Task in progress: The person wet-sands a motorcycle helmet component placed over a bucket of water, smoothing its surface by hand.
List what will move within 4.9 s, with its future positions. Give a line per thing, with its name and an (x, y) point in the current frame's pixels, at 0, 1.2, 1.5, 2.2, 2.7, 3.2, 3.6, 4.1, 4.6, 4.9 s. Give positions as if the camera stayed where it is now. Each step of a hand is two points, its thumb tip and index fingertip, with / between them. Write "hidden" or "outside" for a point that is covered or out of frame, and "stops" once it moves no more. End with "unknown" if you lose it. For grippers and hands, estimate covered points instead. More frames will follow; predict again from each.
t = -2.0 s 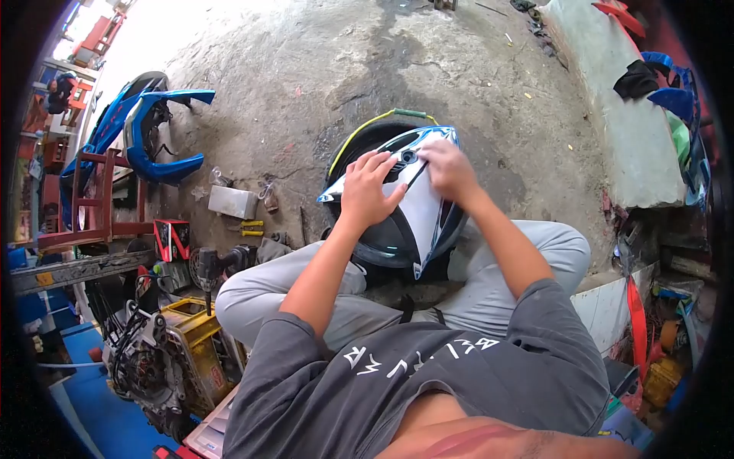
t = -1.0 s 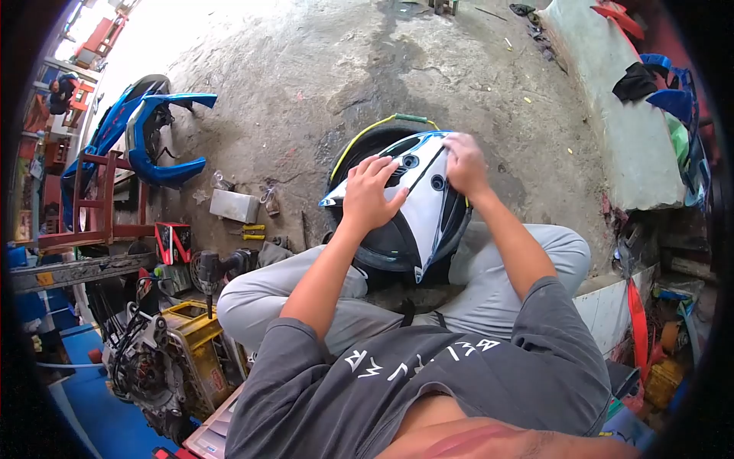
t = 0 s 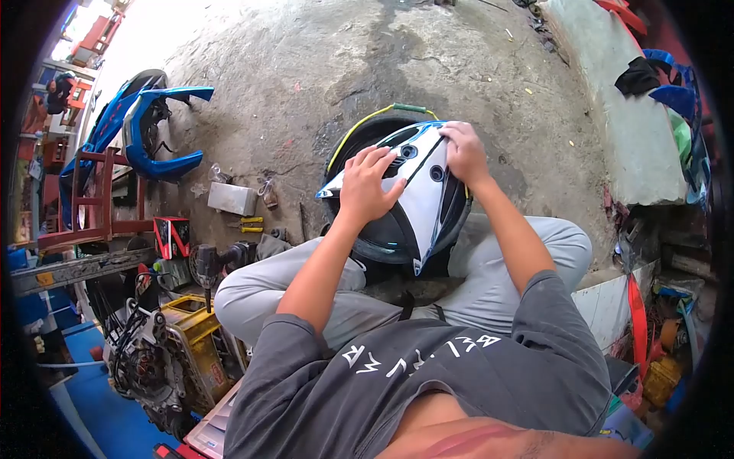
small piece of sandpaper: (450, 131) (455, 131) (451, 132) (451, 132) (454, 131) (434, 150) (430, 154) (451, 133) stops
right hand: (450, 140)/(442, 131) (448, 138)/(448, 133) (440, 144)/(438, 138) (444, 142)/(442, 136) (446, 140)/(444, 134) (429, 159)/(425, 154) (426, 164)/(423, 158) (446, 140)/(444, 136) stops

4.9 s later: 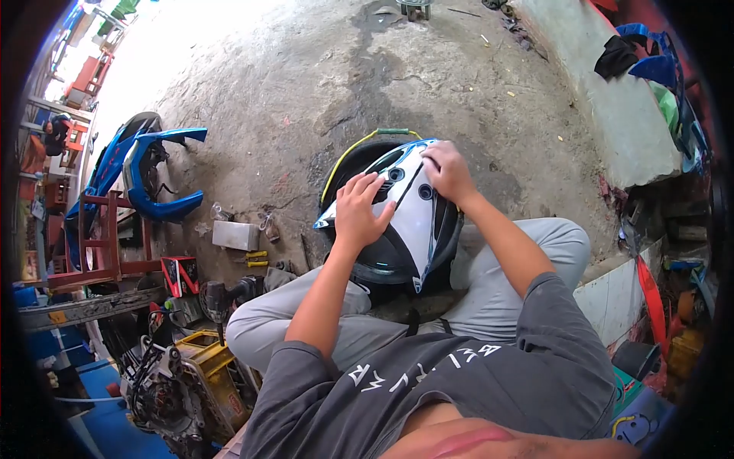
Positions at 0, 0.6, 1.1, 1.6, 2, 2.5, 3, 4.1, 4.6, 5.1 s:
small piece of sandpaper: (431, 153) (416, 171) (421, 166) (436, 149) (435, 150) (417, 172) (419, 171) (414, 184) (435, 148) (415, 184)
right hand: (427, 160)/(424, 154) (416, 180)/(411, 173) (419, 176)/(412, 168) (431, 159)/(426, 151) (433, 161)/(427, 152) (417, 184)/(410, 178) (418, 181)/(414, 175) (416, 191)/(409, 184) (429, 156)/(425, 150) (413, 196)/(407, 189)

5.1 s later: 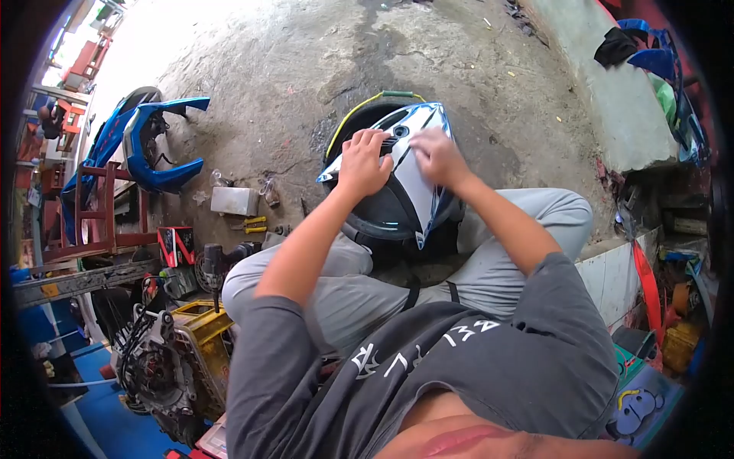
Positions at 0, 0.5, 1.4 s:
small piece of sandpaper: (420, 140) (432, 125) (426, 130)
left hand: (389, 157)/(386, 135) (387, 191)/(386, 136) (371, 174)/(388, 133)
right hand: (418, 151)/(411, 144) (428, 132)/(425, 128) (425, 135)/(418, 132)

